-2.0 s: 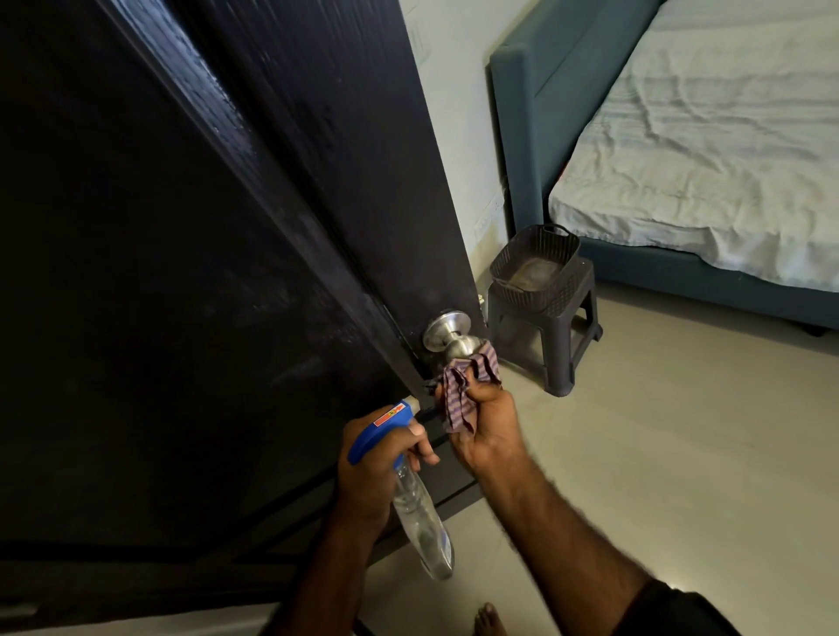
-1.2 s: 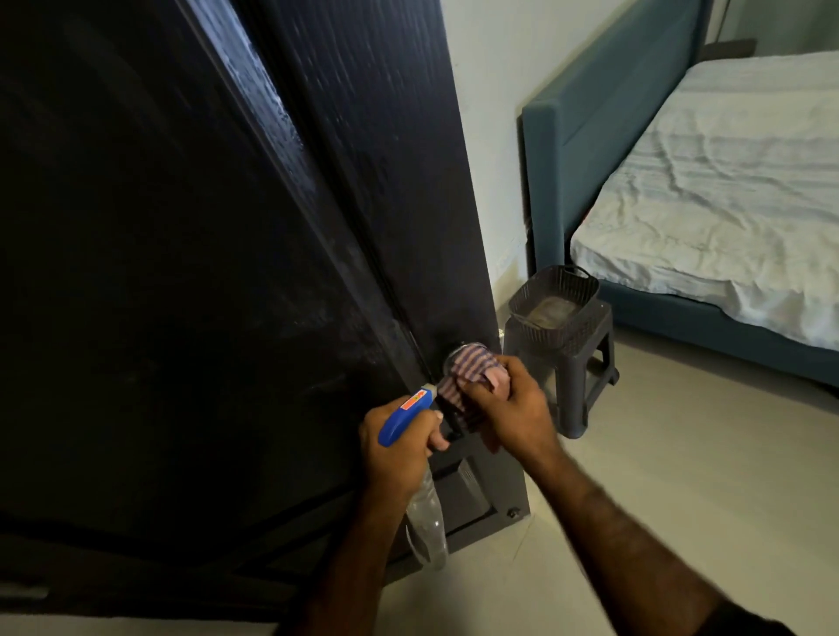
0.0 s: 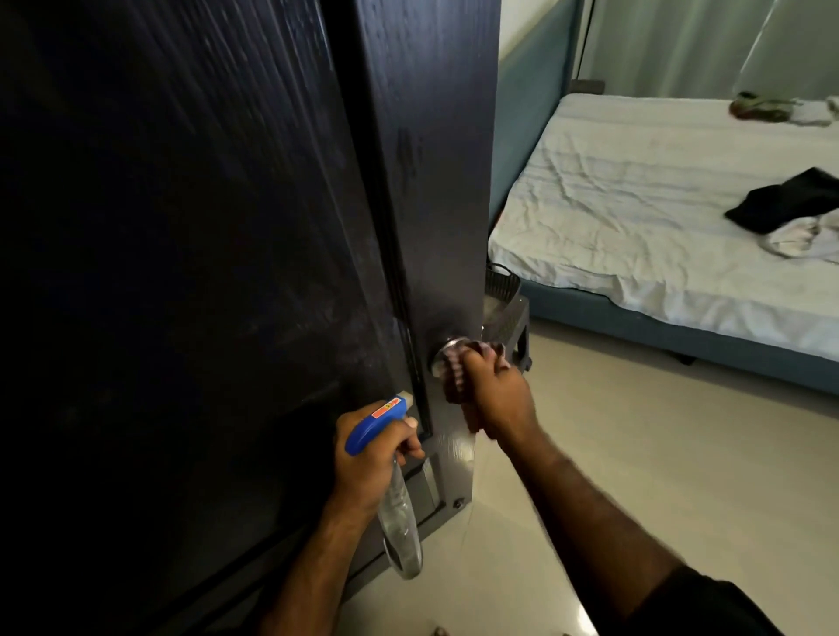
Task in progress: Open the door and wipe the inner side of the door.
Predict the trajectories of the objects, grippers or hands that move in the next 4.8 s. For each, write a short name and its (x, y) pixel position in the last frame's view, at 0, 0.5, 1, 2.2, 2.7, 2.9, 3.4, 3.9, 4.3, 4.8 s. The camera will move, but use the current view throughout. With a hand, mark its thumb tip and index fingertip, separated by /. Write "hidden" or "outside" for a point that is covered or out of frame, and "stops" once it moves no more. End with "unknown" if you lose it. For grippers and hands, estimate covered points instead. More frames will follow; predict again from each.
clear spray bottle with blue trigger: (393, 493) (393, 479) (374, 461) (363, 454) (401, 441) (421, 439) (423, 448) (419, 439) (398, 434) (337, 447)
pink checked cloth: (461, 366) (453, 355) (463, 373) (449, 371) (432, 350) (446, 355) (451, 322) (431, 336) (417, 330) (402, 325)
dark wooden door with silver knob: (243, 315) (252, 309) (235, 310) (182, 336) (196, 322) (200, 315) (223, 284) (201, 281) (173, 294) (145, 297)
left hand: (410, 420)/(415, 441) (405, 404)/(410, 426) (393, 388)/(397, 410) (384, 379)/(386, 402) (406, 370)/(413, 385) (419, 368)/(427, 383) (407, 382)/(417, 394) (402, 372)/(411, 385) (389, 367)/(397, 381) (348, 376)/(353, 392)
right hand: (470, 348)/(464, 356) (448, 385)/(447, 359) (466, 323)/(455, 348) (457, 323)/(444, 345) (427, 360)/(434, 338) (456, 322)/(451, 330) (453, 343)/(462, 293) (441, 346)/(437, 323) (411, 351)/(432, 314) (409, 296)/(387, 300)

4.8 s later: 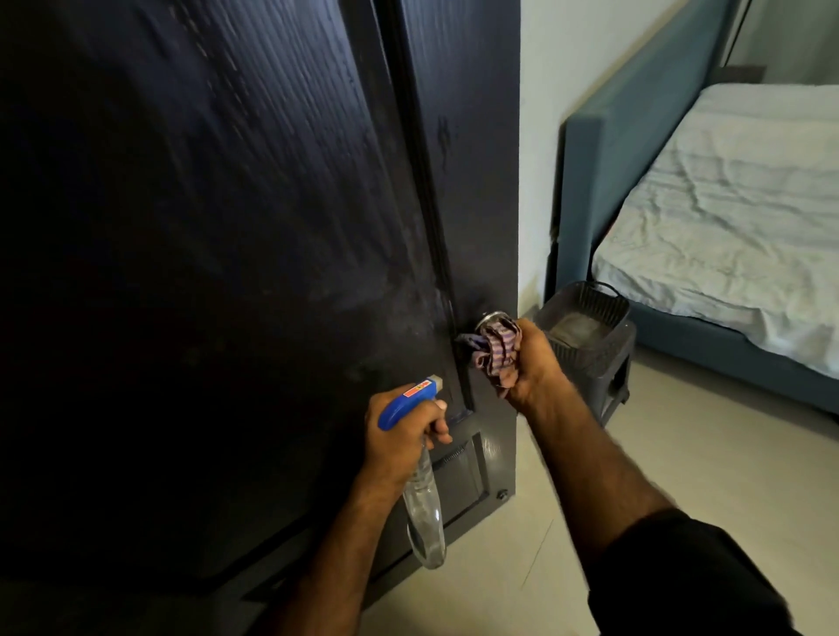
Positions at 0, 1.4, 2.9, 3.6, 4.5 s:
clear spray bottle with blue trigger: (419, 480) (438, 476) (489, 471) (468, 490) (483, 471)
pink checked cloth: (497, 353) (495, 334) (477, 327) (472, 341) (463, 313)
dark wooden door with silver knob: (262, 302) (253, 290) (239, 280) (200, 262) (200, 259)
left hand: (437, 405)/(441, 423) (441, 402)/(445, 420) (479, 398)/(495, 411) (459, 402)/(464, 428) (480, 395)/(481, 419)
right hand: (508, 323)/(485, 325) (508, 311)/(491, 313) (477, 334)/(480, 318) (484, 303)/(480, 307) (496, 346)/(471, 339)

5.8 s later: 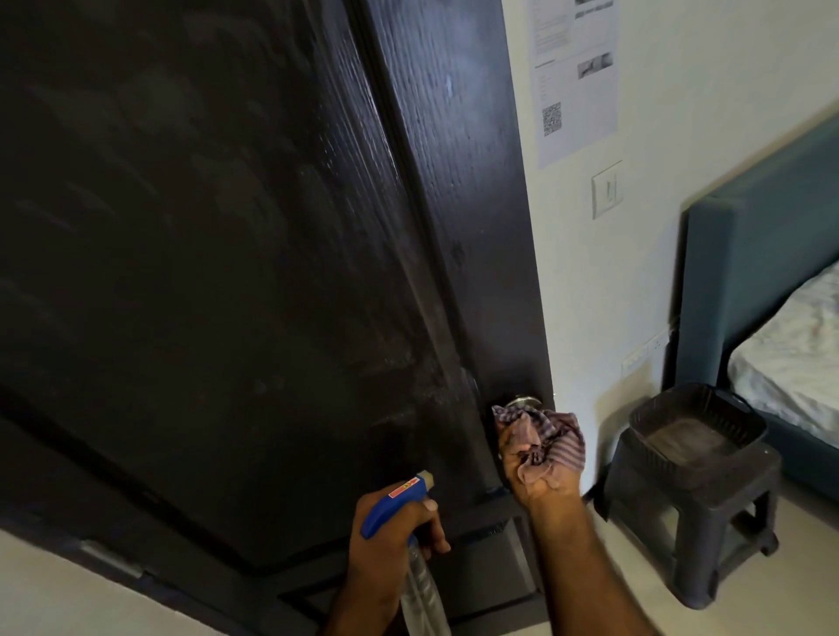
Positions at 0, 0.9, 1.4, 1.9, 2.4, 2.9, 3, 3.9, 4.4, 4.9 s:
clear spray bottle with blue trigger: (416, 570) (428, 560) (399, 549) (340, 496) (330, 471) (341, 469) (351, 470) (405, 455) (395, 459) (400, 489)
pink checked cloth: (541, 439) (473, 446) (452, 440) (435, 419) (379, 341) (326, 261) (344, 327) (418, 310) (442, 351) (454, 366)
dark wooden door with silver knob: (275, 302) (279, 307) (282, 323) (296, 310) (290, 313) (287, 324) (287, 323) (280, 310) (270, 316) (268, 315)
left hand: (430, 502)/(440, 516) (435, 479)/(441, 498) (424, 469)/(425, 491) (358, 445)/(364, 458) (345, 415)/(351, 426) (346, 411)/(350, 416) (350, 411)/(356, 420) (400, 393)/(408, 408) (391, 396)/(399, 414) (396, 416)/(403, 430)
right hand: (527, 421)/(512, 415) (476, 442)/(473, 425) (470, 408)/(463, 400) (441, 449)/(417, 416) (382, 368)/(368, 345) (351, 296)/(332, 271) (361, 360)/(341, 338) (411, 302)/(419, 293) (454, 360)/(450, 342) (461, 372)/(461, 355)

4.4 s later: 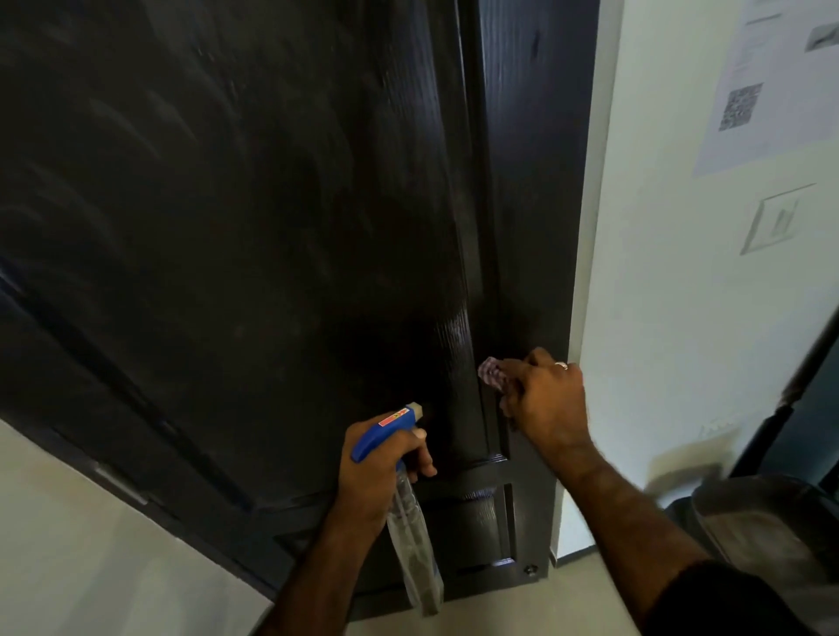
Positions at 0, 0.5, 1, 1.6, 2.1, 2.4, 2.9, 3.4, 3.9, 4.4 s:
clear spray bottle with blue trigger: (405, 511) (401, 547) outside outside outside outside (327, 632) (433, 614) (490, 631) outside
pink checked cloth: (494, 375) (504, 396) (465, 391) (448, 460) (440, 544) (405, 472) (438, 418) (556, 464) (604, 521) (525, 575)
dark wooden door with silver knob: (315, 282) (312, 281) (298, 327) (281, 354) (308, 332) (320, 329) (320, 346) (342, 340) (355, 333) (369, 342)
left hand: (419, 431)/(424, 453) (419, 455)/(423, 475) (344, 523)/(347, 539) (284, 618)/outside (322, 610)/(327, 628) (301, 612)/(303, 635) (363, 529)/(367, 543) (452, 507)/(458, 518) (504, 527)/(511, 546) (506, 578)/(497, 592)
right hand: (506, 389)/(507, 366) (510, 406)/(515, 385) (491, 427)/(492, 387) (462, 512)/(463, 461) (442, 541)/(454, 509) (406, 514)/(408, 469) (462, 450)/(468, 416) (578, 485)/(567, 446) (610, 501)/(601, 475) (541, 568)/(531, 560)

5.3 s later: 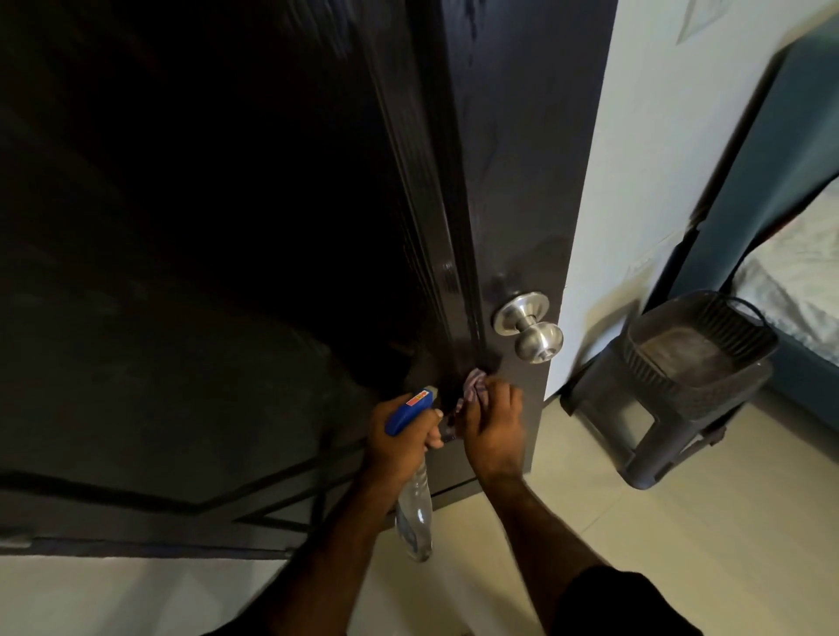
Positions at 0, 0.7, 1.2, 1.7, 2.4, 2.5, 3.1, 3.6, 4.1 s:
clear spray bottle with blue trigger: (413, 488) (435, 459) (453, 454) (443, 466) (470, 493) (474, 510) outside outside outside
pink checked cloth: (471, 397) (512, 333) (501, 263) (477, 310) (499, 301) (527, 308) (549, 384) (560, 411) (577, 471)
dark wooden door with silver knob: (288, 269) (272, 234) (244, 208) (154, 157) (38, 128) (18, 118) (26, 269) (64, 352) (85, 271)
left hand: (430, 417)/(433, 426) (443, 387)/(444, 391) (458, 379)/(449, 376) (443, 371)/(445, 391) (462, 377)/(457, 384) (467, 387)/(475, 397) (493, 553)/(501, 559) (480, 572)/(492, 582) (536, 544)/(557, 564)
right hand: (473, 403)/(483, 387) (547, 312)/(537, 290) (485, 299)/(477, 280) (520, 272)/(494, 275) (502, 309)/(512, 301) (527, 307)/(536, 307) (547, 463)/(525, 434) (568, 456)/(560, 426) (607, 416)/(581, 414)

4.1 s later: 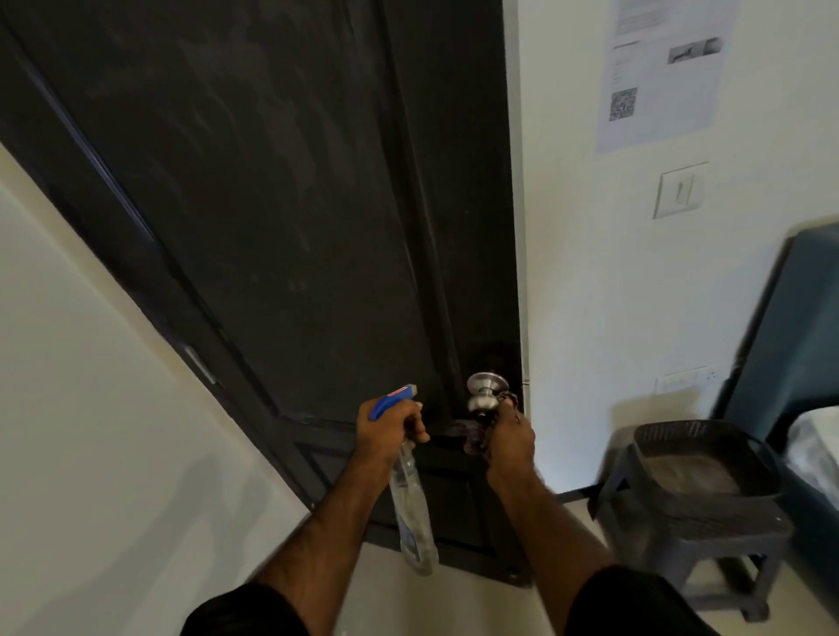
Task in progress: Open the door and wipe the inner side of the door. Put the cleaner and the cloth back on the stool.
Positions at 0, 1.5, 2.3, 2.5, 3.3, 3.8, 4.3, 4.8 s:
clear spray bottle with blue trigger: (406, 485) (405, 394) (440, 339) (442, 333) (450, 337) (525, 367) (656, 374) (699, 409)
pink checked cloth: (478, 431) (482, 391) (479, 333) (478, 332) (489, 340) (595, 377) (721, 407) (735, 439)
dark wooden door with silver knob: (315, 249) (360, 273) (350, 253) (352, 254) (548, 388) stops
left hand: (417, 409)/(421, 418) (438, 357)/(439, 364) (453, 308)/(454, 315) (453, 303)/(454, 310) (461, 310)/(461, 317) (547, 348)/(544, 348) (674, 348)/(663, 354) (708, 401)/(696, 401)
right hand: (503, 403)/(496, 405) (494, 349)/(482, 362) (483, 297)/(479, 319) (485, 301)/(478, 319) (507, 308)/(490, 325) (620, 344)/(598, 362) (733, 371)/(717, 396) (744, 412)/(724, 423)

